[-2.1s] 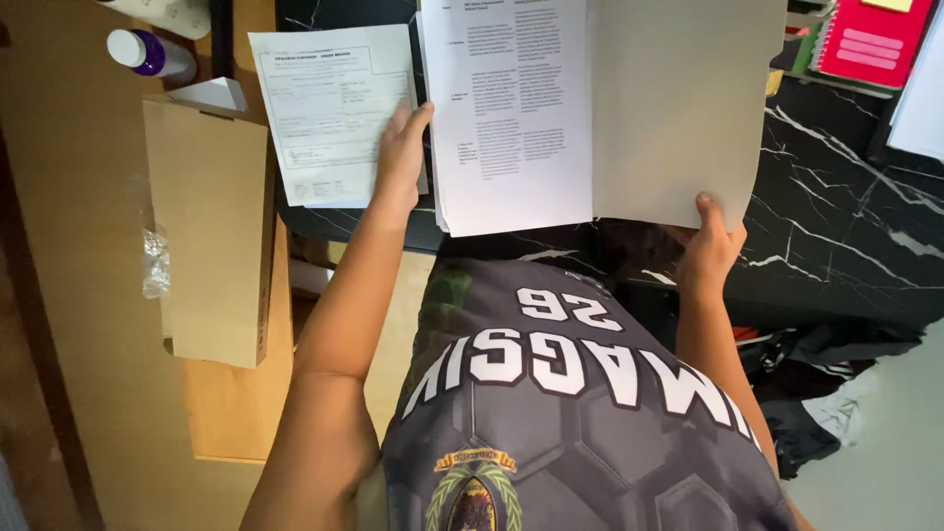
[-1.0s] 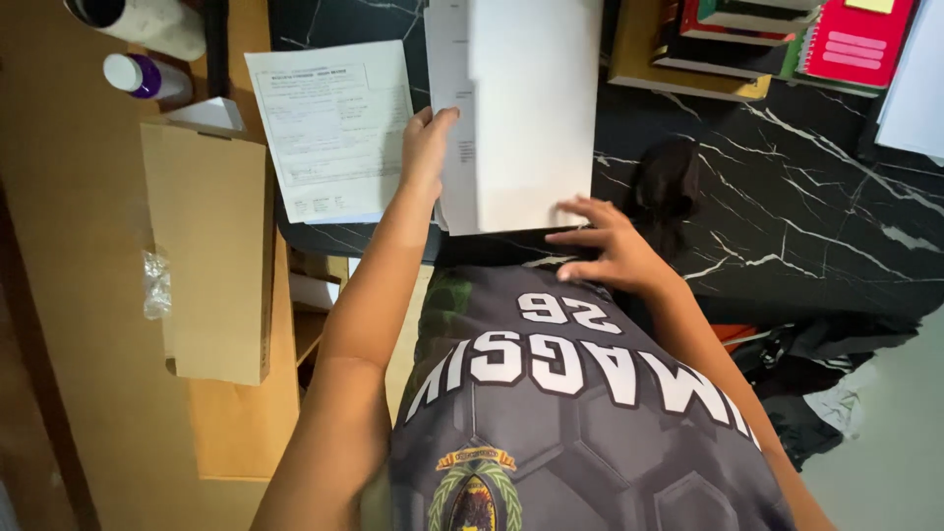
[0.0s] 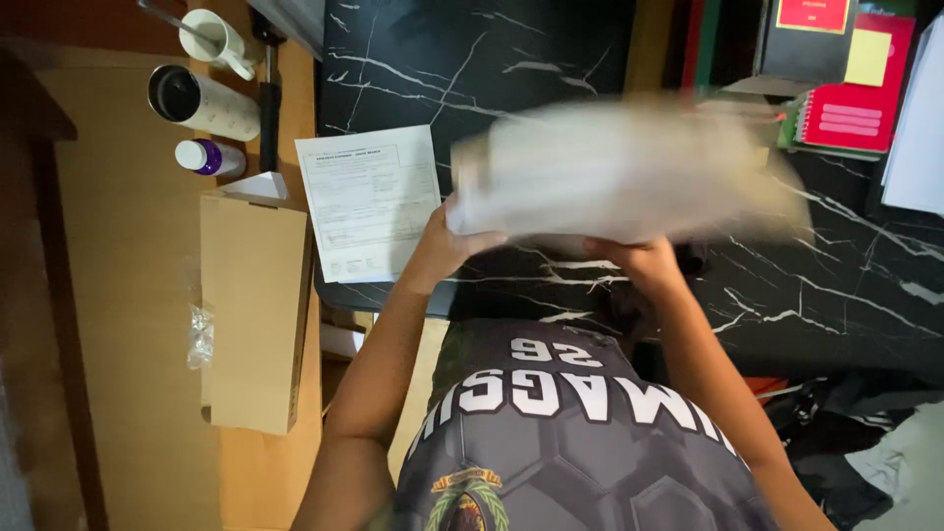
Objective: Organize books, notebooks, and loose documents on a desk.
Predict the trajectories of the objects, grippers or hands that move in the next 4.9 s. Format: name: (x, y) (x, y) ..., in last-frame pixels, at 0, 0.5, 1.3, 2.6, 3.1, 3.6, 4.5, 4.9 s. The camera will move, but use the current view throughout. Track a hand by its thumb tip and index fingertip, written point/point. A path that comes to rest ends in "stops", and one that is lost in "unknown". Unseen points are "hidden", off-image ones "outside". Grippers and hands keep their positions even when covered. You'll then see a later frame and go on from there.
white folder with papers and brown envelope: (612, 174) (567, 275) (573, 276) (563, 40) (551, 54) (556, 67) stops
printed form sheet: (372, 204) (372, 204) (372, 204) (372, 204) (372, 204) (389, 205) (424, 212) (420, 170)
left hand: (504, 239)/(493, 195) (489, 238)/(478, 205) (469, 239)/(481, 238) (499, 114)/(483, 95) (458, 103)/(408, 69) (357, 229)/(346, 221) (396, 226)/(380, 216) (389, 195)/(380, 180)
right hand: (587, 250)/(592, 234) (596, 253)/(593, 213) (592, 276)/(590, 254) (595, 168)/(607, 161) (600, 176)/(611, 182) (456, 224)/(456, 214) (468, 239)/(463, 236) (506, 192)/(496, 187)

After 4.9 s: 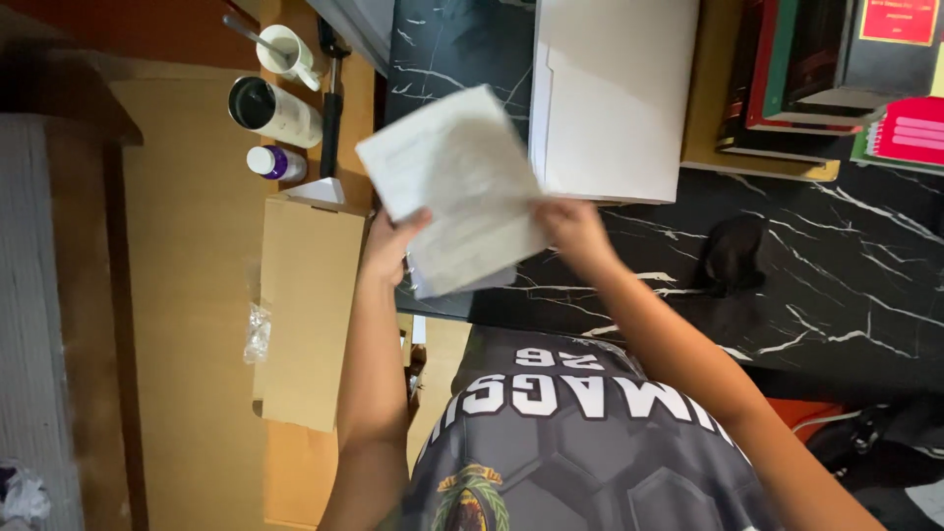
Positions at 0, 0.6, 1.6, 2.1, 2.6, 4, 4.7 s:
printed form sheet: (457, 189) (578, 97) (500, 41) stops
light blue ring notebook: (460, 283) (434, 148) (568, 80) (601, 111) stops
black cloth: (732, 255) hidden (727, 229) (720, 254) (833, 323) (416, 329) (384, 254)
white tumbler with black lid: (276, 112) (276, 112) (276, 112) (276, 112) (276, 112) (276, 112) (243, 148)
left hand: (430, 213)/(420, 198) (411, 152)/(402, 131) (540, 80)/(522, 40) (566, 129)/(558, 82) (446, 191)/(439, 171) (341, 346)/(331, 334) (314, 164)/(239, 129)
right hand: (542, 210)/(533, 205) (630, 128)/(629, 128) (686, 258)/(720, 234) (683, 269)/(692, 234) (805, 336)/(826, 310) (446, 323)/(442, 293) (417, 269)/(425, 230)

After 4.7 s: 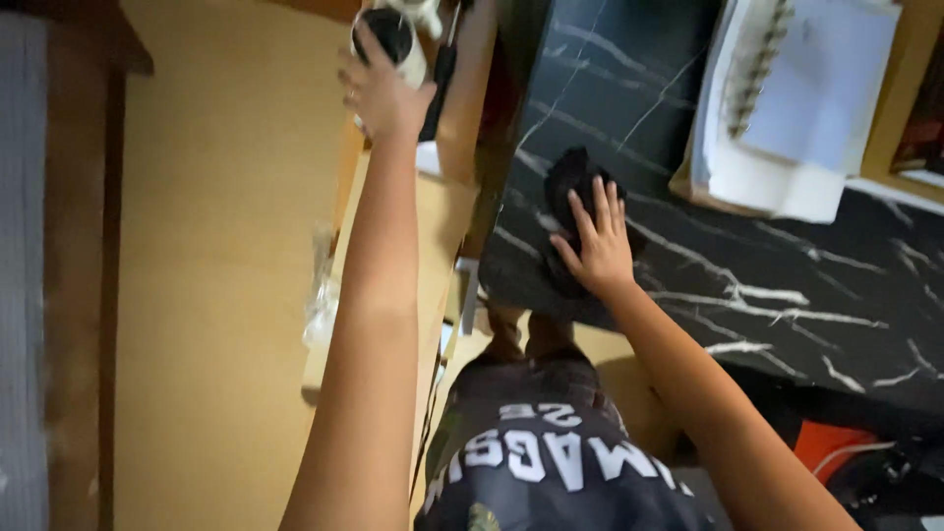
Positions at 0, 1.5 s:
white tumbler with black lid: (389, 44) outside
left hand: (429, 84)/(352, 20) outside
right hand: (553, 230)/(573, 184) (530, 305)/(513, 287)

